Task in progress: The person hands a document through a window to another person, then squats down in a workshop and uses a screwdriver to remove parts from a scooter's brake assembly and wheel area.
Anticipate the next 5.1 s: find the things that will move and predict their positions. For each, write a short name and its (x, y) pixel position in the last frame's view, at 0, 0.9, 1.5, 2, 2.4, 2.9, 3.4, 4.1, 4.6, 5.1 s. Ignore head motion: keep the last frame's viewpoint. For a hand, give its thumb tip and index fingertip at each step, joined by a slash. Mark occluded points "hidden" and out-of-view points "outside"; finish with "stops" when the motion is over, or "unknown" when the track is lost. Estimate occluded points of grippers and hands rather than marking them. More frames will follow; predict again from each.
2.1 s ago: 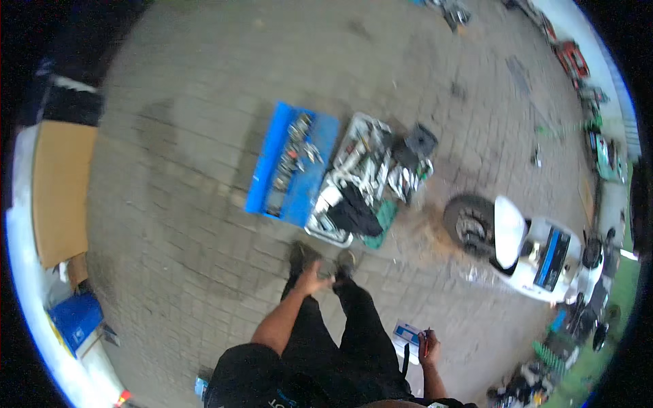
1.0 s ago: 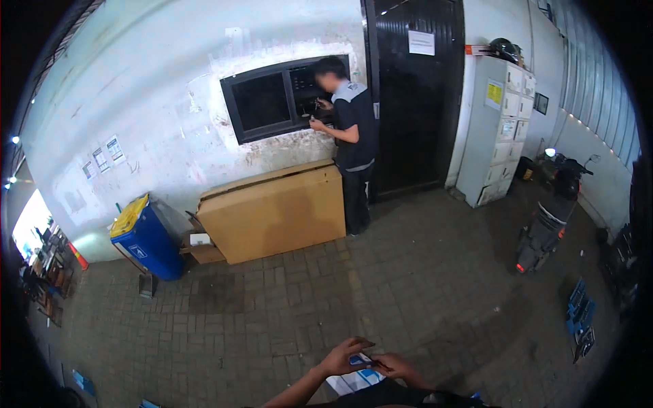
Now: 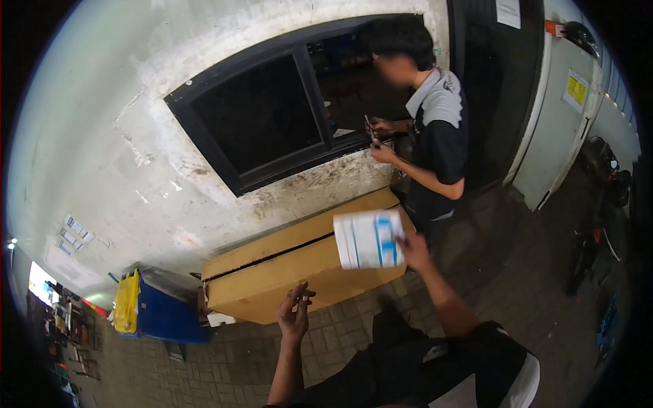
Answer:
white and blue paper document: (369, 240) (348, 114) (354, 122) (350, 124) (350, 125) (343, 122) (337, 125) (336, 126) hidden hidden
red and black pen: (299, 298) hidden hidden (326, 304) (298, 171) (297, 99) (307, 236) hidden hidden hidden
left hand: (305, 293)/(306, 284) (334, 322)/(337, 326) (341, 320)/(348, 327) (321, 299)/(332, 306) (302, 168)/(302, 167) (374, 101)/(352, 82) (312, 233)/(307, 233) (340, 273)/(343, 282) (337, 284)/(346, 291) (344, 296)/(356, 301)
right hand: (395, 239)/(398, 239) (360, 116)/(360, 117) (357, 121)/(364, 119) (351, 121)/(359, 118) (350, 124)/(359, 117) (348, 119)/(356, 113) (341, 125)/(354, 116) (334, 126)/(336, 125) (332, 140)/(334, 139) (336, 136)/(337, 136)

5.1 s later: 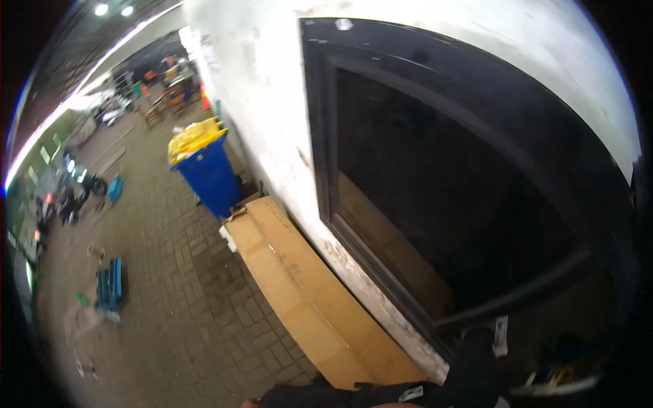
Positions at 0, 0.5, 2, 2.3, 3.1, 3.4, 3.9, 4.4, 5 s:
red and black pen: hidden (266, 357) hidden hidden hidden hidden hidden hidden outside
left hand: (282, 366)/(283, 375) (274, 349)/(272, 357) (230, 398)/(228, 396) (238, 404)/(236, 402) outside outside outside outside outside
right hand: (483, 269)/(485, 269) (499, 338)/(495, 335) outside outside outside outside outside outside outside

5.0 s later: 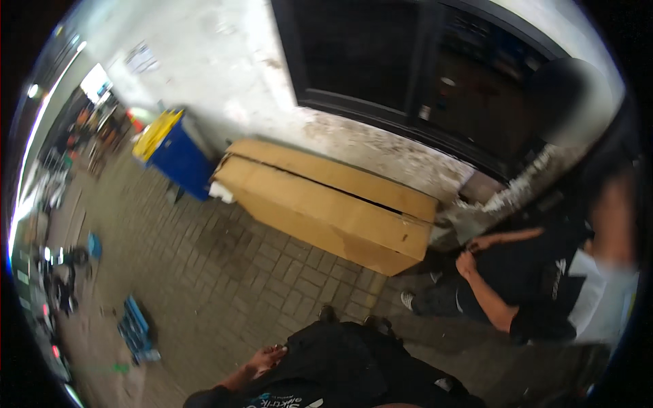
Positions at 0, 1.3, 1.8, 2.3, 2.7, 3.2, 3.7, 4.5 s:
red and black pen: (276, 349) (313, 377) outside hidden hidden hidden hidden hidden
left hand: (286, 346)/(281, 355) (303, 378)/(306, 370) outside unknown
right hand: (432, 359)/(428, 361) (309, 334)/(306, 332) outside unknown

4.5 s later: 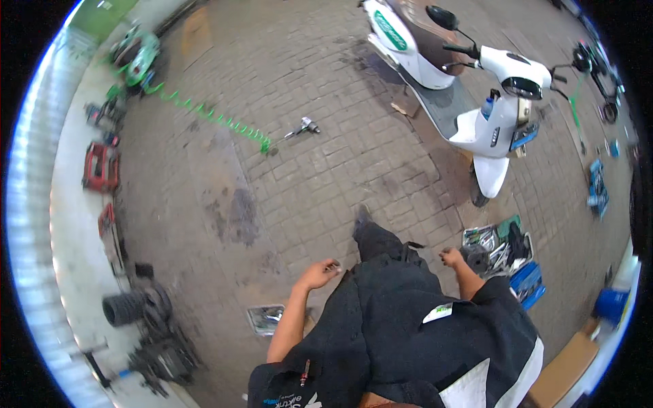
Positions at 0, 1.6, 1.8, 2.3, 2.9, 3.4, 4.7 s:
black plastic box stand: (476, 261) (476, 261) (476, 261) (477, 258) (507, 276) (468, 311) (470, 310)
left hand: (340, 270)/(337, 265) (462, 239)/(453, 233) (467, 247)/(460, 241) (475, 240)/(477, 236) (475, 250)/(477, 249) (463, 245)/(464, 243) (518, 213)/(520, 219)
right hand: (438, 252)/(439, 254) (447, 271)/(435, 273) (464, 276)/(450, 282) (475, 252)/(482, 271) (496, 279)/(512, 299) (465, 311)/(471, 330) (469, 240)/(476, 245)

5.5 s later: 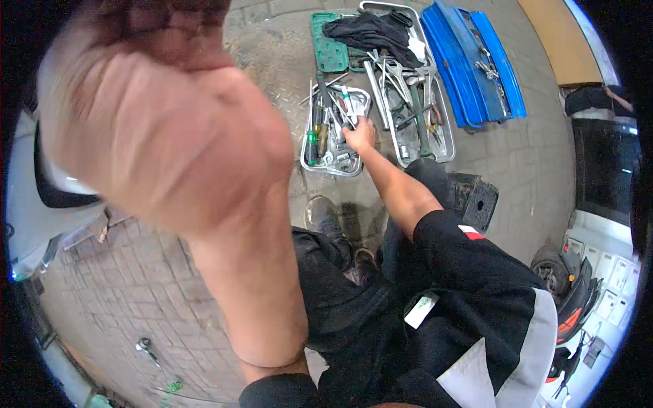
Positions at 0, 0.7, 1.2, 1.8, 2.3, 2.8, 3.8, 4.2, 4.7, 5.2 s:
L-shaped metal hex key: hidden hidden hidden hidden hidden (420, 64) (193, 53) (214, 42) outside hidden
flat screwdriver with dirty yellow handle: (322, 136) (322, 136) (322, 136) (322, 136) (322, 136) (322, 136) (322, 136) (322, 136) (373, 91) (327, 59)
right hand: (342, 130)/(357, 118) (344, 130)/(349, 118) (424, 92)/(429, 97) (433, 73)/(437, 80) (446, 94)/(450, 103) (438, 77)/(418, 65) (316, 166)/(312, 134) (324, 152)/(320, 129) (367, 97)/(374, 88) (335, 122)/(358, 86)

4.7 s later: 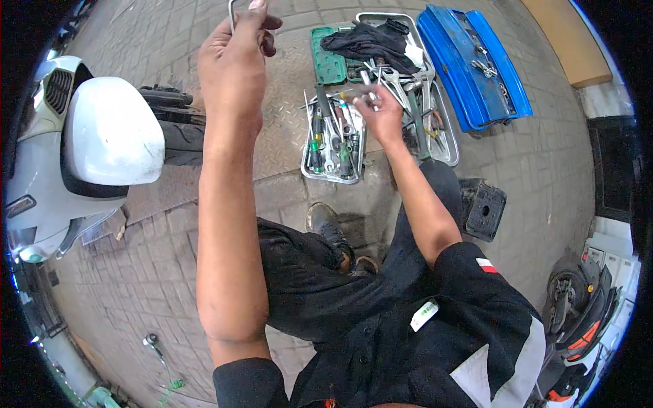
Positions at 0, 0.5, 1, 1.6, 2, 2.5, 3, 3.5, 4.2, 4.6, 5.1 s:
L-shaped metal hex key: (233, 14) hidden hidden hidden hidden hidden hidden (254, 21) (250, 55) (260, 54) (257, 54)
flat screwdriver with dirty yellow handle: (355, 96) (254, 69) (246, 72) (245, 89) (178, 58) (243, 10) (201, 29) (259, 48) (243, 65) (247, 59) (246, 58)
long chrome socket: hidden hidden hidden hidden hidden hidden outside (291, 24) (229, 25) (234, 18) (232, 18)
short metal socket adapter: hidden hidden hidden hidden hidden hidden outside (332, 30) (350, 145) (359, 148) (357, 150)
left hand: (266, 8)/(273, 26) (222, 4)/(250, 16) (195, 8)/(216, 21) outside/(220, 16) (211, 27)/(220, 46) (288, 6)/(271, 17) (270, 1)/outside (292, 27)/(286, 14) (194, 15)/(221, 7) (197, 9)/(225, 3) outside/(226, 2)
right hand: (353, 103)/(360, 93) (282, 120)/(287, 85) (317, 146)/(317, 141) (323, 166)/(318, 145) (310, 171)/(308, 148) (327, 90)/(326, 80) outside (340, 44)/(343, 32) (347, 150)/(349, 144) (358, 150)/(355, 146) (354, 157)/(358, 142)

